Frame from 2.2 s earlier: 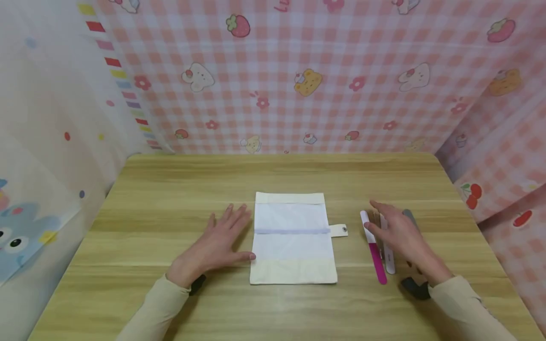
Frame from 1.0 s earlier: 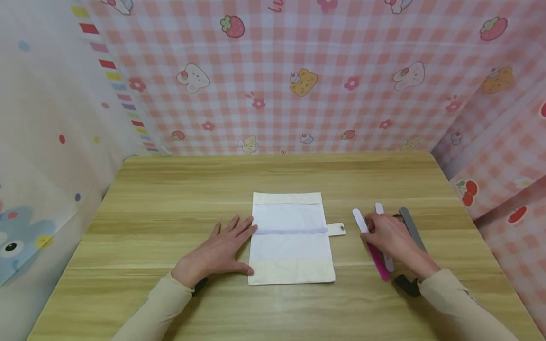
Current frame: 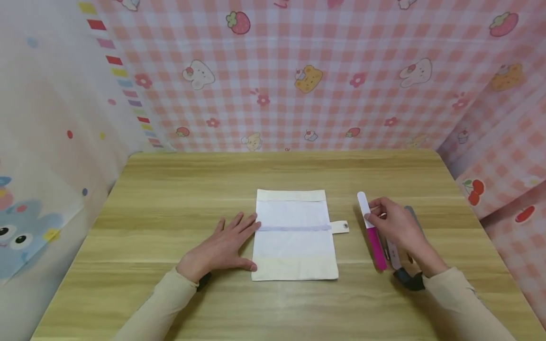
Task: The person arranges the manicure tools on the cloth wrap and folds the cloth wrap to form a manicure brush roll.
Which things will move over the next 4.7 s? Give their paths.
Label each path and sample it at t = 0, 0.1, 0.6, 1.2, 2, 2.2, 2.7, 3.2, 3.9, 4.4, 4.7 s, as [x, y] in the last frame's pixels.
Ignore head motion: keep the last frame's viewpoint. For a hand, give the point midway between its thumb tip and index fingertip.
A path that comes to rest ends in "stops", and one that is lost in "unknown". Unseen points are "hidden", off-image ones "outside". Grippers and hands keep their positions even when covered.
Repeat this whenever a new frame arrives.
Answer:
pink and white nail file: [372, 231] [371, 227] [352, 210] [319, 192] [284, 184] [278, 186] [268, 190] [266, 196] [265, 211] [264, 219] [264, 224]
right hand: [361, 209] [361, 203] [349, 182] [320, 165] [285, 159] [280, 160] [271, 165] [269, 172] [267, 185] [265, 192] [264, 196]

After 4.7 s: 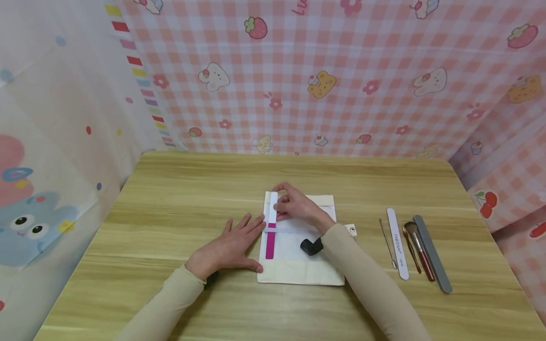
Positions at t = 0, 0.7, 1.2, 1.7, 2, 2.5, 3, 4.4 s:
pink and white nail file: [272, 225] [270, 236] stops
right hand: [272, 198] [271, 207] [270, 207] [284, 200] [309, 196] [355, 195] [376, 208] [374, 231]

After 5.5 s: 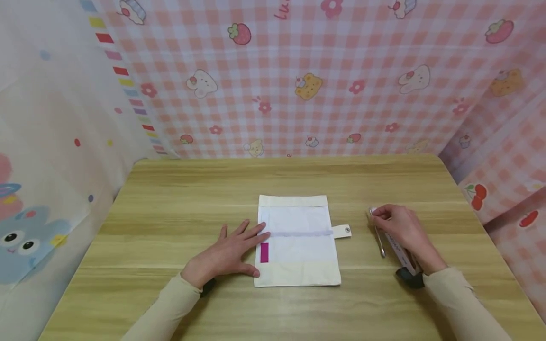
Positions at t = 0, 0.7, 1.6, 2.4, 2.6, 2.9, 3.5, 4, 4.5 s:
white nail file with lettering: [393, 243] [398, 242] [398, 242] [372, 220] [362, 216] [347, 209] [318, 198] [300, 196] [287, 195]
right hand: [366, 216] [372, 216] [377, 220] [363, 195] [355, 192] [342, 186] [316, 174] [302, 167] [292, 171]

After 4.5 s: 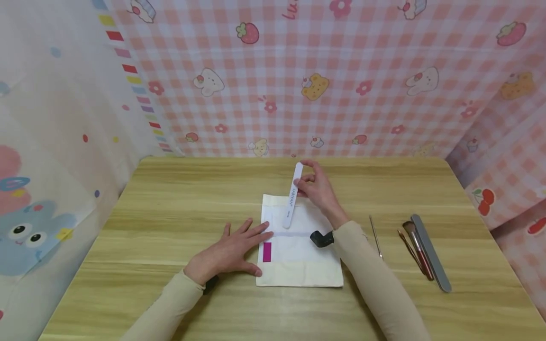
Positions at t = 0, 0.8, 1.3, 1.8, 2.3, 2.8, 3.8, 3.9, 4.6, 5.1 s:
white nail file with lettering: [293, 195] [287, 207] [285, 216] [285, 222] [285, 230] [286, 236] [286, 241] stops
right hand: [296, 171] [288, 182] [284, 189] [284, 194] [284, 198] [283, 204] [284, 207] [285, 207] [291, 197] [316, 187]

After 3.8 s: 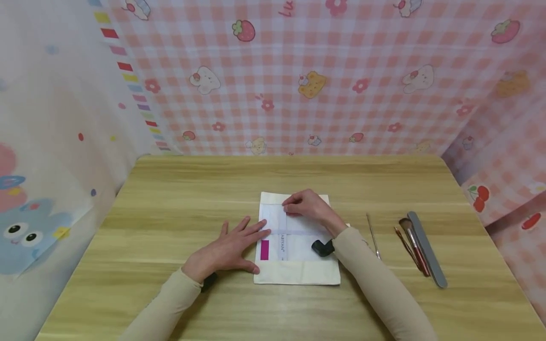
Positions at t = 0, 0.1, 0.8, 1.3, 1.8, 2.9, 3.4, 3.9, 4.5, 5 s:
gray nail file: [427, 249] [427, 249] [427, 249] [427, 249] [427, 249] [427, 249] [427, 249] [427, 248] [439, 236] [416, 212]
right hand: [281, 205] [282, 206] [288, 195] [313, 185] [354, 186] [423, 206] [418, 221] [412, 230] [426, 214] [408, 192]

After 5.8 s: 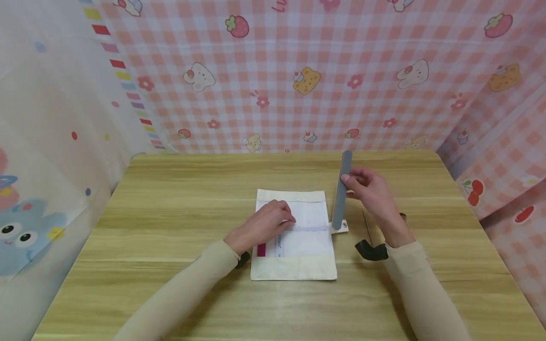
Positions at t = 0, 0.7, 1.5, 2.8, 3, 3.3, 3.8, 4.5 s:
gray nail file: [342, 189] [309, 187] [302, 194] [299, 202] [299, 204] stops
left hand: [291, 223] [289, 225] [289, 223] [290, 221] [289, 223] [287, 230] [289, 232] [287, 200]
right hand: [339, 174] [309, 174] [302, 180] [298, 181] [297, 181] stops

